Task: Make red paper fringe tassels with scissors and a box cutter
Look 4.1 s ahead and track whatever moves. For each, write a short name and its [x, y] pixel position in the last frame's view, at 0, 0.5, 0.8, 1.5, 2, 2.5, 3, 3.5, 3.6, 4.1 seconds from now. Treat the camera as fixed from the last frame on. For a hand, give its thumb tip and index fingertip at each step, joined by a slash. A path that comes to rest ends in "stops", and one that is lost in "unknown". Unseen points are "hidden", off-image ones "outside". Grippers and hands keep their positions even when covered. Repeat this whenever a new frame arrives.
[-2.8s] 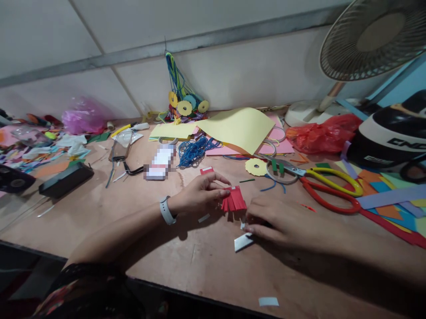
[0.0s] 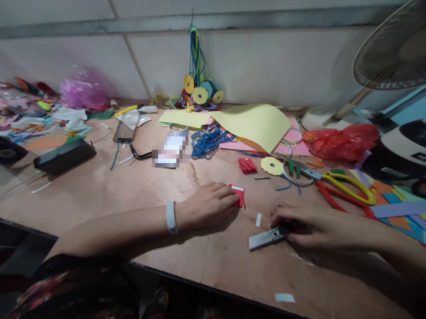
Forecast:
red paper fringe piece: [238, 196] [245, 199] [258, 202] [261, 199] stops
box cutter: [274, 235] [285, 204] [277, 186] stops
left hand: [237, 209]/[238, 203] [234, 207]/[242, 202] [252, 226]/[261, 207] [251, 206]/[250, 204] [254, 216]/[254, 202] [252, 215]/[253, 204] [251, 216]/[253, 203] [251, 205]/[254, 196] [251, 204]/[253, 196] [250, 204]/[251, 199]
right hand: [294, 237]/[276, 236] [285, 211]/[282, 211] [275, 184]/[269, 191] [267, 187]/[277, 191] [265, 186]/[275, 187] [265, 186]/[275, 188] stops

